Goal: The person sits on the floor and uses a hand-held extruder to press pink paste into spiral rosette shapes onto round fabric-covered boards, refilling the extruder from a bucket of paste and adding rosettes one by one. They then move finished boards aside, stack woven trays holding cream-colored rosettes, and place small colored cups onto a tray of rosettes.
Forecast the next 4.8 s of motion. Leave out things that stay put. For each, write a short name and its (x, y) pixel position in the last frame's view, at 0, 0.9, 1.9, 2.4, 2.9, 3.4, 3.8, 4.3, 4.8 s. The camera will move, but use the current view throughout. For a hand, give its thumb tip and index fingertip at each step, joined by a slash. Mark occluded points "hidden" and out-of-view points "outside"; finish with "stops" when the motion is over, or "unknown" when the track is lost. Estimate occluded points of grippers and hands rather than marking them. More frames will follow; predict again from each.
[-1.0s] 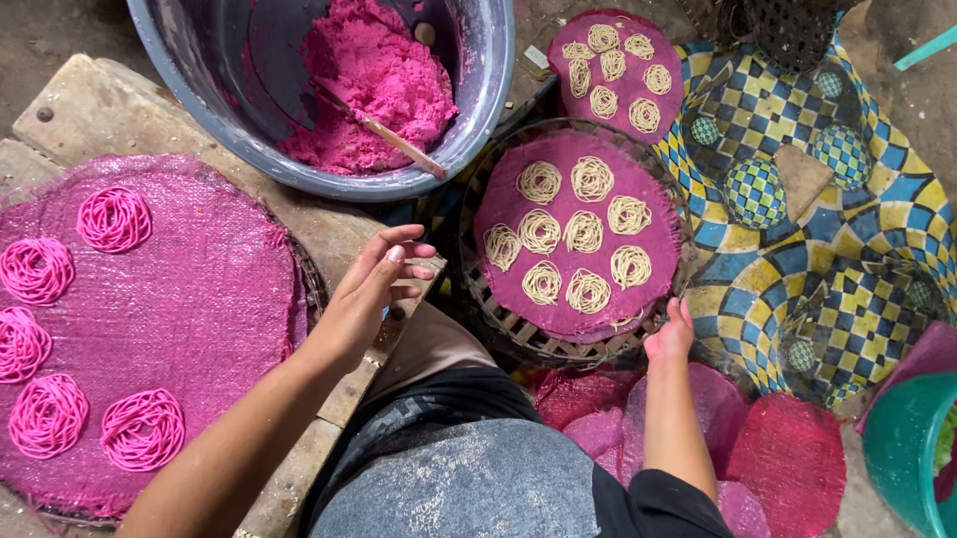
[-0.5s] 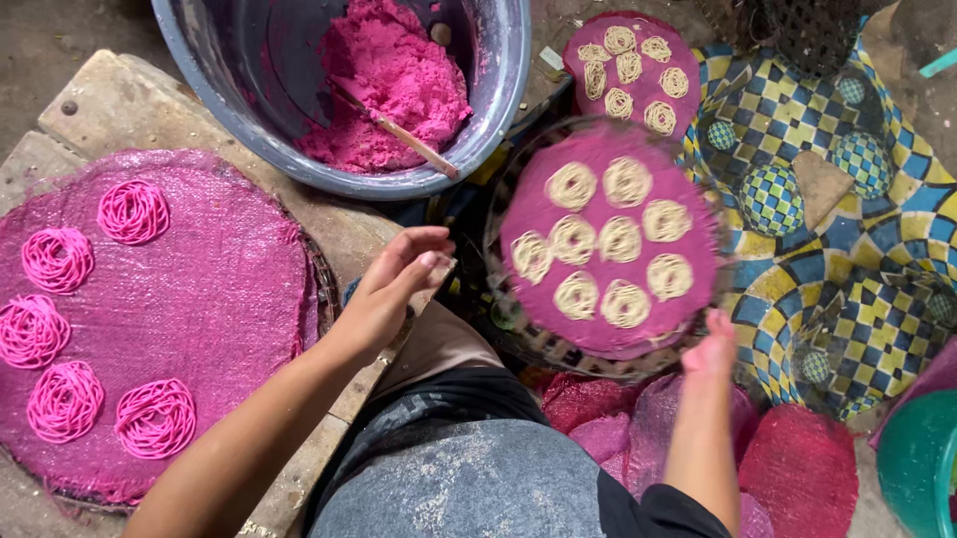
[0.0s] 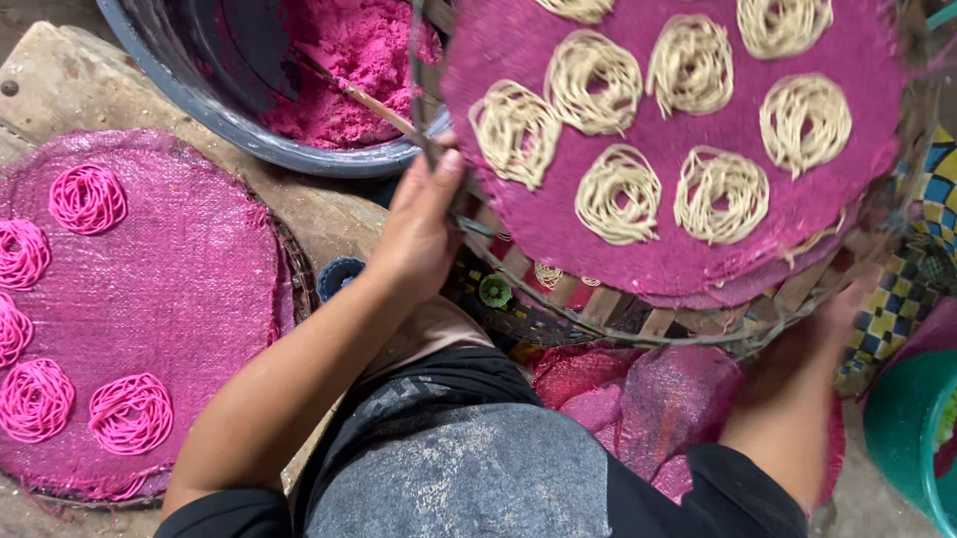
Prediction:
woven tray with cream rosettes on pink cloth: (670, 112) outside outside (610, 83) (720, 187) (642, 229) (645, 237) (584, 229) (568, 222)
small green fluted cup: (495, 290) hidden (350, 285) (338, 280) stops
left hand: (450, 159)/(468, 134) (244, 96)/(249, 69) (42, 163)/(40, 127) (440, 158)/(447, 132) (500, 217)/(497, 197) (484, 204)/(476, 181) (487, 205)/(477, 179) (437, 149)/(436, 157) (424, 149)/(433, 156)
right hand: (809, 221)/(812, 180) (542, 160)/(578, 121) (351, 315)/(307, 253) (755, 244)/(759, 190) (748, 324)/(781, 287) (709, 320)/(721, 288) (711, 325)/(723, 294) (673, 285)/(681, 255) (657, 273)/(665, 243)

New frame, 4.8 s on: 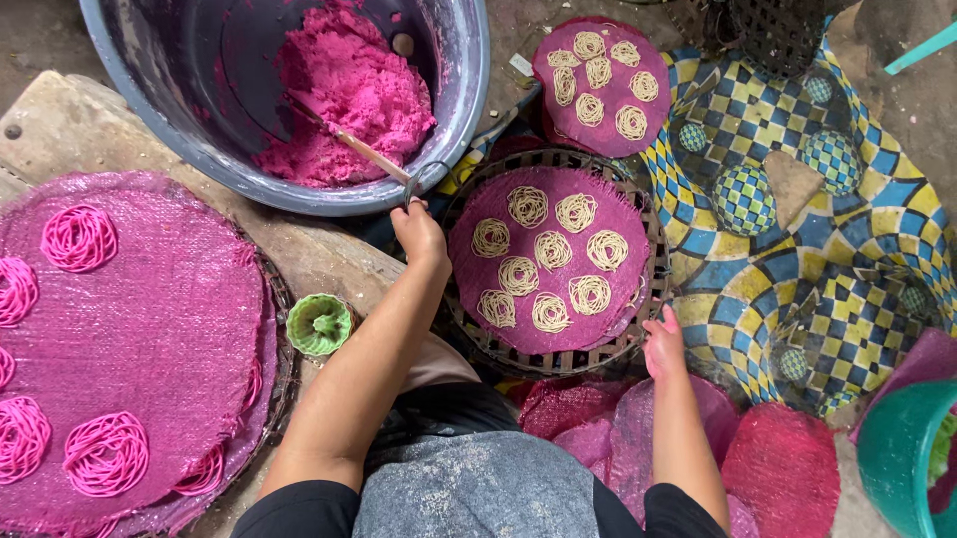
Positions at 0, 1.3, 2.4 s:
small green fluted cup: (318, 324) (345, 303) hidden
thin metal wire hook: (411, 190) (464, 281) (464, 281)
left hand: (412, 191)/(420, 198) (345, 348)/(280, 272) (354, 356)/(297, 286)
right hand: (640, 310)/(647, 280) (358, 346)/(315, 268) (458, 205)/(474, 167)

